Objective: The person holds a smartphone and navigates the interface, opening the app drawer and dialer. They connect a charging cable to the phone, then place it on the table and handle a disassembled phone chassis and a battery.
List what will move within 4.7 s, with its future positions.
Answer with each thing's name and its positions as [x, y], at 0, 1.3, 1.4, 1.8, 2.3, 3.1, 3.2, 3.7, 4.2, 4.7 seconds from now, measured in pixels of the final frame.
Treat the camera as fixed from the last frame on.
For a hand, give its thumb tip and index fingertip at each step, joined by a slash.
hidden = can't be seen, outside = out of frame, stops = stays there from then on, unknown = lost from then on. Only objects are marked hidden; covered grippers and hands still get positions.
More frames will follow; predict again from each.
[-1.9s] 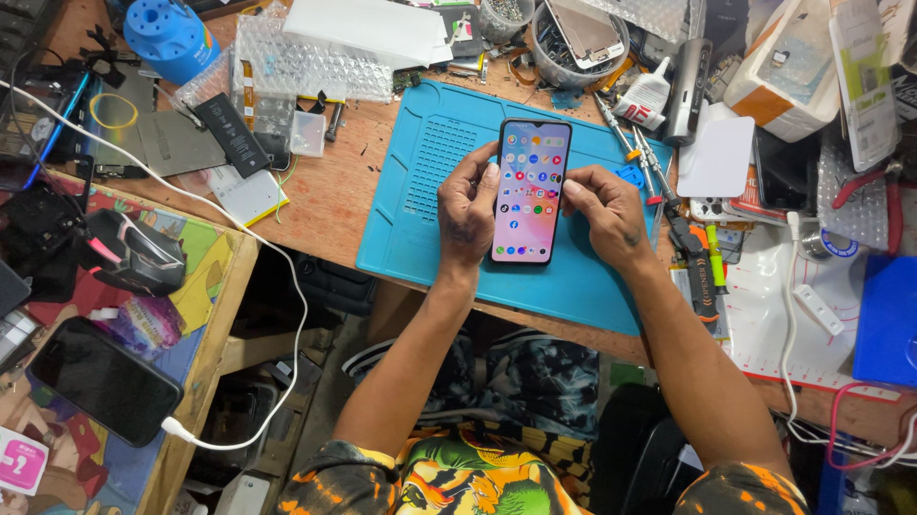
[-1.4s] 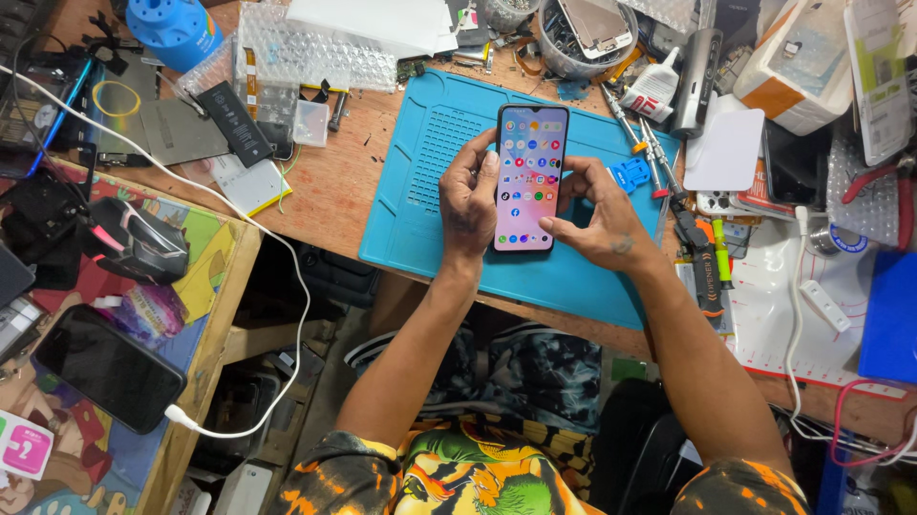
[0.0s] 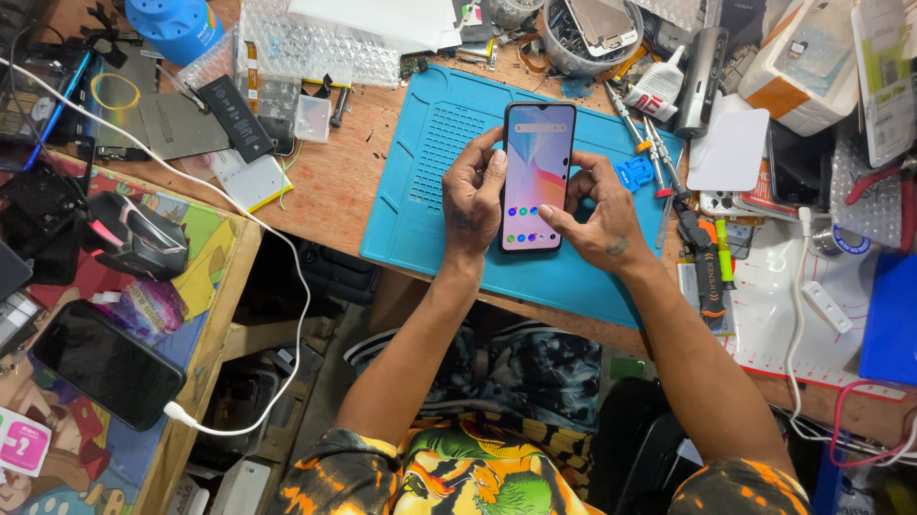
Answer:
smartphone with lit screen: [536, 177] [541, 168] [542, 168] [544, 171] [546, 172] [548, 175] [549, 175] [549, 176] [554, 177] [559, 182]
left hand: [499, 154]/[509, 128] [501, 153]/[508, 122] [501, 155]/[509, 122] [502, 158]/[510, 123] [503, 160]/[511, 125] [505, 163]/[513, 127] [505, 163]/[513, 127] [513, 162]/[518, 127] [538, 181]/[521, 118] [549, 195]/[526, 133]
right hand: [540, 212]/[564, 159] [557, 209]/[577, 138] [558, 210]/[578, 139] [558, 210]/[583, 136] [560, 209]/[586, 138] [568, 207]/[590, 140] [567, 206]/[589, 140] [574, 197]/[586, 144] [587, 189]/[588, 142] [589, 191]/[600, 144]

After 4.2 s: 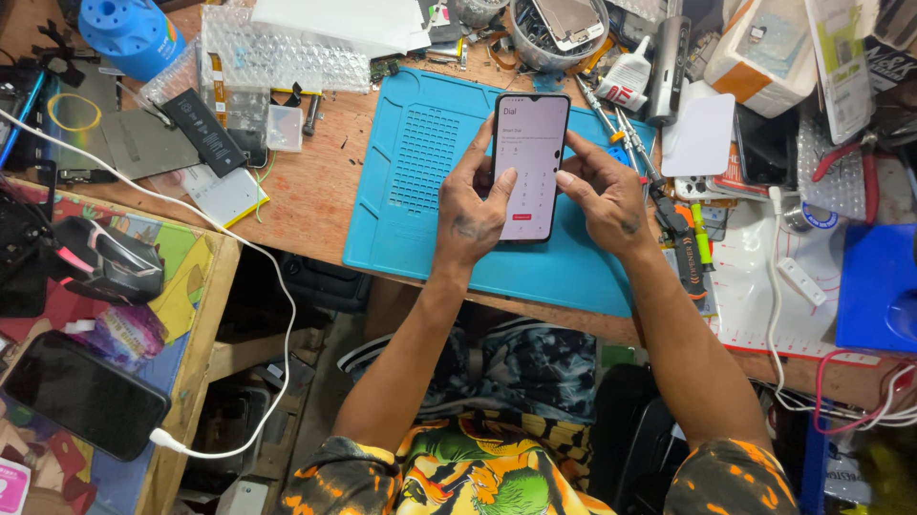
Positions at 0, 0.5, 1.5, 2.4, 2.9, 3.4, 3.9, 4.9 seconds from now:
smartphone with lit screen: [529, 167] [534, 173] [565, 203] [579, 218] [578, 220] [572, 212] [565, 219] [561, 219]
white multi-head charging cable: hidden hidden hidden hidden hidden [631, 389] [696, 319] [683, 318]
left hand: [513, 173]/[491, 111] [525, 186]/[497, 125] [614, 243]/[525, 144] [624, 255]/[563, 188] [621, 256]/[564, 187] [619, 244]/[558, 184] [615, 245]/[555, 194] [612, 247]/[546, 194]
right hand: [562, 177]/[559, 131] [564, 179]/[571, 132] [588, 228]/[604, 164] [665, 429]/[663, 407] [680, 374]/[697, 360] [653, 405]/[639, 387] [714, 360]/[707, 343] [673, 339]/[704, 311]

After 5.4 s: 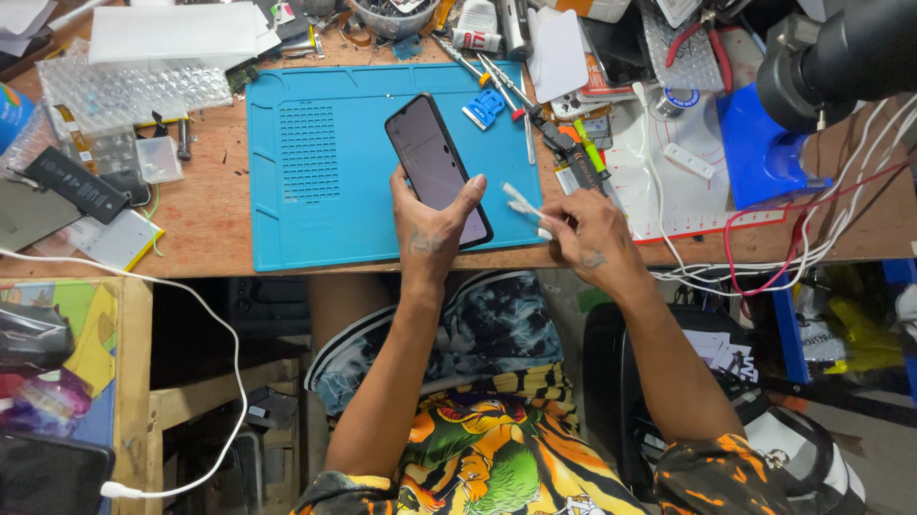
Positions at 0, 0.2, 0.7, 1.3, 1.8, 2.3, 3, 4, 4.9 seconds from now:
smartphone with lit screen: [437, 172] [435, 169] [463, 147] [463, 151] [458, 151] [460, 157] [447, 159] [447, 126] [448, 129]
white multi-head charging cable: [552, 223] [557, 231] [556, 239] [548, 245] [556, 258] [549, 260] [544, 293] [524, 270] [524, 267]
left hand: [483, 179]/[423, 157] [478, 172]/[425, 154] [484, 134]/[458, 135] [506, 146]/[453, 143] [512, 154]/[448, 142] [472, 152]/[434, 143] [406, 157]/[422, 143] [408, 145]/[409, 102] [408, 148]/[412, 108]
right hand: [546, 221]/[546, 214] [566, 216]/[570, 212] [541, 229]/[546, 219] [528, 230]/[531, 221] [550, 222]/[547, 210] [544, 254]/[550, 242] [593, 194]/[605, 152] [458, 205]/[465, 118] [453, 213]/[467, 117]

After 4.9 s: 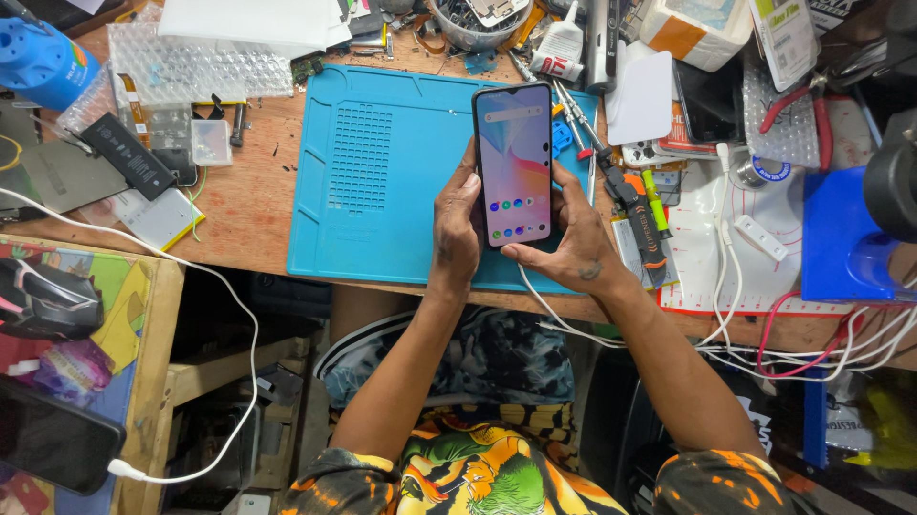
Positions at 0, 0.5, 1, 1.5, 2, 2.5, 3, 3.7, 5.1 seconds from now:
smartphone with lit screen: [516, 166] [517, 165] [541, 174] [599, 234] [565, 233] [580, 224] [594, 226] [584, 223] [754, 159]
white multi-head charging cable: [567, 326] [567, 328] [580, 349] [629, 359] [620, 357] [606, 356] [693, 357] [690, 355] [686, 339]
left hand: [471, 180]/[482, 135] [471, 180]/[484, 137] [504, 198]/[509, 148] [493, 240]/[501, 205] [487, 242]/[493, 218] [485, 243]/[493, 222] [489, 241]/[498, 219] [549, 242]/[550, 197] [541, 239]/[551, 200]
right hand: [503, 254]/[538, 158] [502, 252]/[537, 159] [500, 246]/[568, 150] [580, 290]/[633, 206] [558, 287]/[598, 210] [569, 274]/[627, 206] [573, 273]/[646, 214] [555, 292]/[635, 218] [703, 216]/[778, 166]

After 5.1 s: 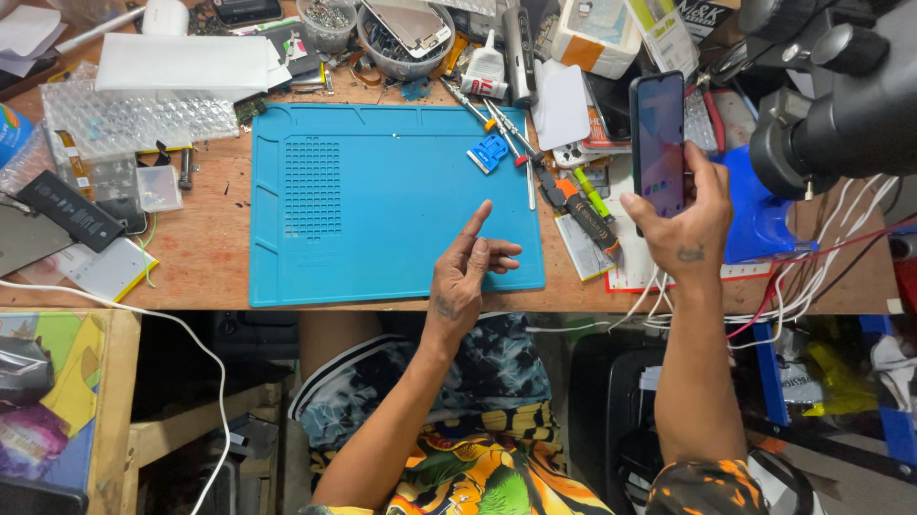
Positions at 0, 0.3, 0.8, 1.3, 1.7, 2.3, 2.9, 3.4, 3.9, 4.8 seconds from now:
smartphone with lit screen: [659, 146] [642, 130] [678, 121] [685, 133] [702, 139] [681, 143] [681, 143] hidden hidden hidden
white multi-head charging cable: [630, 315] [639, 315] [646, 310] [652, 308] [657, 309] [641, 292] [641, 292] hidden hidden hidden
left hand: [483, 240]/[489, 204] [486, 239]/[490, 205] [487, 238]/[493, 206] [488, 238]/[494, 207] [491, 239]/[498, 209] [443, 240]/[445, 207] [292, 233]/[293, 214] [286, 225]/[286, 210] [266, 222]/[267, 208] outside
right hand: [624, 200]/[677, 148] [621, 176]/[682, 128] [649, 160]/[713, 127] [655, 169]/[717, 142] [666, 167]/[726, 143] [504, 221]/[533, 168] [294, 200]/[278, 156] [304, 201]/[290, 170] [297, 203]/[286, 180] [316, 192]/[311, 178]

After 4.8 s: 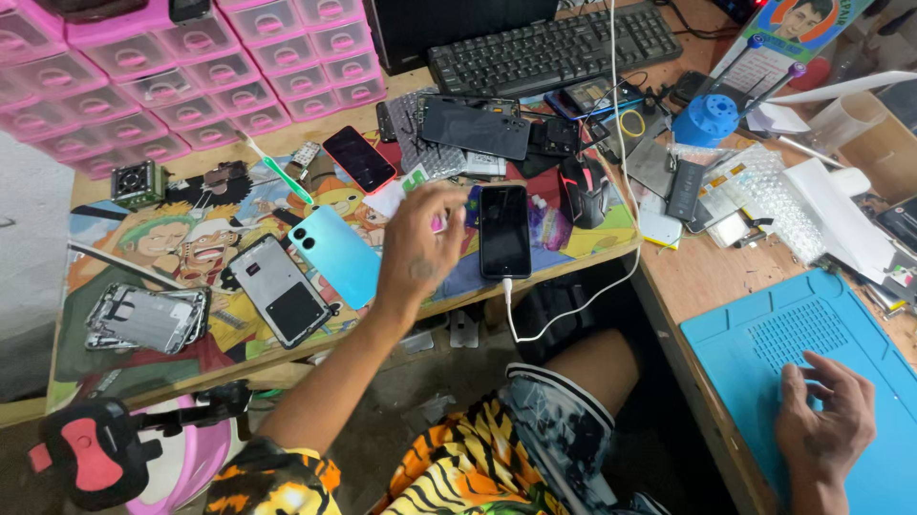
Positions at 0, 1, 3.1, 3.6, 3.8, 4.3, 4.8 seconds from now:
dark phone back cover: [476, 127] [492, 132] [398, 128] stops
left hand: [461, 210]/[462, 201] [493, 160]/[474, 111] [339, 255]/[330, 250] [695, 350]/[689, 344] [750, 360]/[745, 346] [870, 364]/[864, 351] [888, 364]/[894, 353]
right hand: [793, 375]/[807, 368] [802, 367]/[823, 357] [812, 360]/[828, 355] [821, 372]/[833, 371] [831, 374]/[845, 373] [849, 368]/[860, 371] [862, 376]/[866, 386]

